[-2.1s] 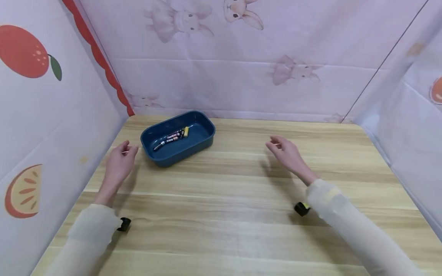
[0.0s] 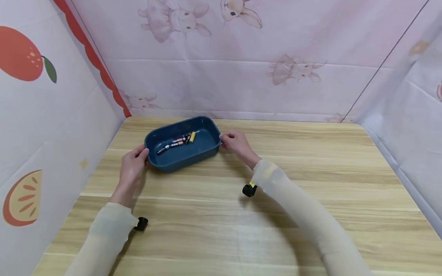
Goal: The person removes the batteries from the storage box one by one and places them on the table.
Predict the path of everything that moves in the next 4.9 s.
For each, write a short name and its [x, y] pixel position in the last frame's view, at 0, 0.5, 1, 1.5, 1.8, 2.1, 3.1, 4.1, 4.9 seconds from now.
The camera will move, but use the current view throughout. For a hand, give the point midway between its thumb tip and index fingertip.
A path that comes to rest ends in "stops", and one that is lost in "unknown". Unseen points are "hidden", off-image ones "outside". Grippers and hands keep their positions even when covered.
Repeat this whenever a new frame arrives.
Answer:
dark blue plastic storage box: [183, 143] [193, 148] [207, 154] [219, 162] [227, 168] [232, 172] [244, 183] stops
yellow battery: [193, 137] [202, 141] [217, 148] [229, 156] [236, 162] [241, 166] [253, 176] stops
black and gold battery: [189, 138] [198, 143] [212, 149] [224, 157] [232, 163] [235, 166] [247, 177] stops
orange battery: hidden [213, 158] [227, 167] [239, 177] [246, 185] [251, 190] [262, 204] stops
left hand: [144, 146] [153, 148] [167, 151] [178, 157] [185, 161] [190, 164] [199, 170] [200, 171] [201, 173]
right hand: [216, 136] [227, 145] [241, 155] [254, 165] [264, 174] [269, 179] [284, 194] [284, 189] [258, 182]

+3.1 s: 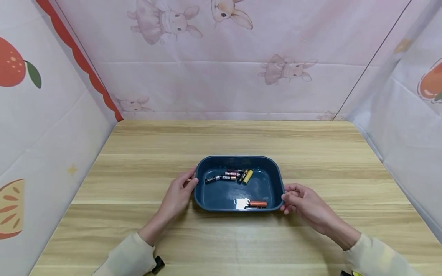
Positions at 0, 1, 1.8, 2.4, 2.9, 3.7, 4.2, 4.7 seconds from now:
right hand: [279, 194] [279, 189] [254, 182] [245, 174] [245, 179] [244, 184] stops

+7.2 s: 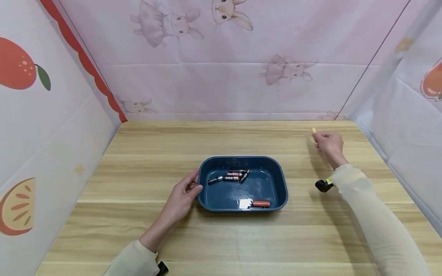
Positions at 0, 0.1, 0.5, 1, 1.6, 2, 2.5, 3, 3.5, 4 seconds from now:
right hand: [309, 135] [309, 135] [309, 136] [309, 137] [315, 138] stops

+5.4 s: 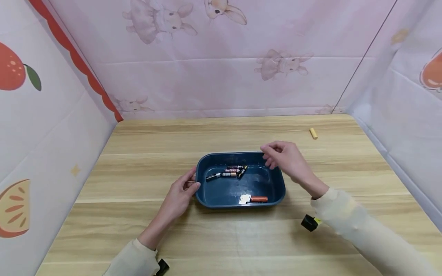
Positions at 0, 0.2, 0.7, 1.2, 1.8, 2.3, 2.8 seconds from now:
black and gold battery: [242, 172] [242, 172] [242, 172] [243, 170] [245, 168] [246, 162] [261, 135]
right hand: [258, 149] [250, 159] [241, 171] [240, 174] [243, 175] [246, 170] [259, 140]

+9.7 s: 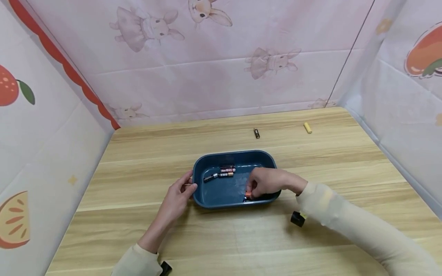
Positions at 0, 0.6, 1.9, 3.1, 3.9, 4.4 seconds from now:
orange battery: [251, 194] [263, 146] [274, 119] [265, 132] stops
right hand: [248, 195] [257, 145] [267, 118] [260, 131] stops

